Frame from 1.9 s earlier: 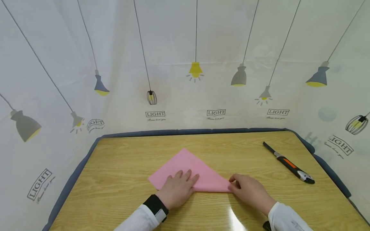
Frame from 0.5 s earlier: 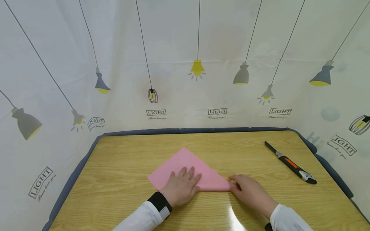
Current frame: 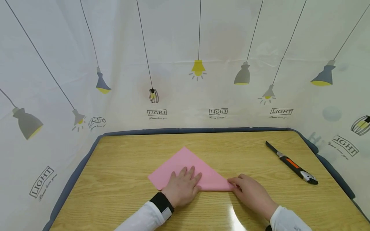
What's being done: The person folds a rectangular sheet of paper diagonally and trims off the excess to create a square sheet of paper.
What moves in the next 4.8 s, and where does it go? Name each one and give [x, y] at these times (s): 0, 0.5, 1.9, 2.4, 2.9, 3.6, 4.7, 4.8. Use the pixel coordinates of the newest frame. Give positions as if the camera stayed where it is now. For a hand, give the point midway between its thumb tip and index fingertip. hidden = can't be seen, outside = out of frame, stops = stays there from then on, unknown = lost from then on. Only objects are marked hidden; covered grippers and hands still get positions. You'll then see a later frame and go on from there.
right hand: [227, 181] [227, 181] [226, 179] [226, 179] [226, 179] [211, 179] [202, 179] [202, 179]

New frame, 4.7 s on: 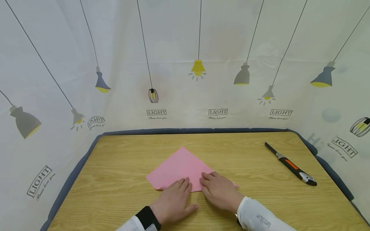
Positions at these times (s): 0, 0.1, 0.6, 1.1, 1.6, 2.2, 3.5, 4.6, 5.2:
pink sheet of paper: [187, 173] [187, 174] [187, 173] [186, 174] [187, 174] [187, 174] [187, 174] [199, 173] [203, 176]
left hand: [195, 191] [195, 192] [193, 198] [196, 200] stops
right hand: [201, 179] [201, 179] [201, 179] [200, 180] [194, 193] [196, 193] [232, 191] [214, 189] [211, 192]

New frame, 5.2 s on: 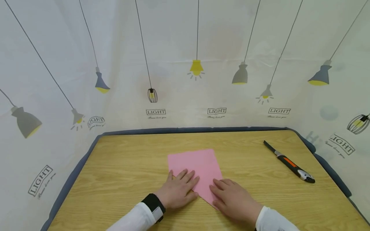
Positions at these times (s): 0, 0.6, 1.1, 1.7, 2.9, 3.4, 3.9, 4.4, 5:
pink sheet of paper: [202, 175] [203, 176] [203, 177] [204, 176] [204, 176] [204, 172] [205, 164] stops
left hand: [199, 182] [200, 181] [185, 173] [176, 161] [174, 161] [176, 163] [176, 161] [174, 162] [175, 156]
right hand: [210, 190] [214, 176] [214, 174] [215, 169] [216, 168] [217, 162] [216, 155] [219, 159] [222, 151]

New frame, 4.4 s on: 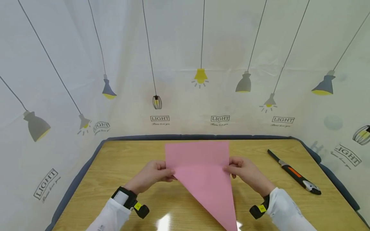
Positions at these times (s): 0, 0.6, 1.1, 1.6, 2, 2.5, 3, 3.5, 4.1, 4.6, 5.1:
pink sheet of paper: [206, 174] [208, 172] [211, 167] [216, 173] [217, 173] [212, 180] [209, 181] [207, 182] [206, 182] [207, 182] [200, 183]
left hand: [177, 169] [178, 162] [178, 154] [178, 153] [176, 156] [180, 159] [180, 157] [181, 158] [178, 162] [177, 165] [189, 164]
right hand: [222, 166] [225, 158] [226, 151] [229, 149] [227, 151] [223, 155] [221, 154] [220, 159] [221, 160] [219, 159] [209, 160]

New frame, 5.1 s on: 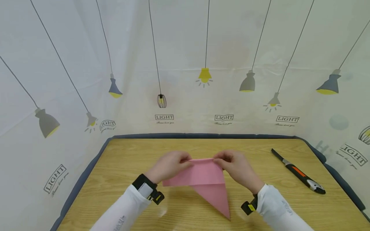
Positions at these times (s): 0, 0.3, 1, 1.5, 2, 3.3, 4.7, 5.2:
pink sheet of paper: [204, 180] [200, 180] [201, 181] [197, 177] [197, 179] [200, 182] [211, 176] [213, 171]
left hand: [193, 162] [200, 161] [204, 163] [201, 160] [202, 162] [196, 166] [188, 161] [181, 157]
right hand: [212, 158] [209, 158] [207, 160] [209, 163] [208, 165] [210, 161] [222, 157] [227, 153]

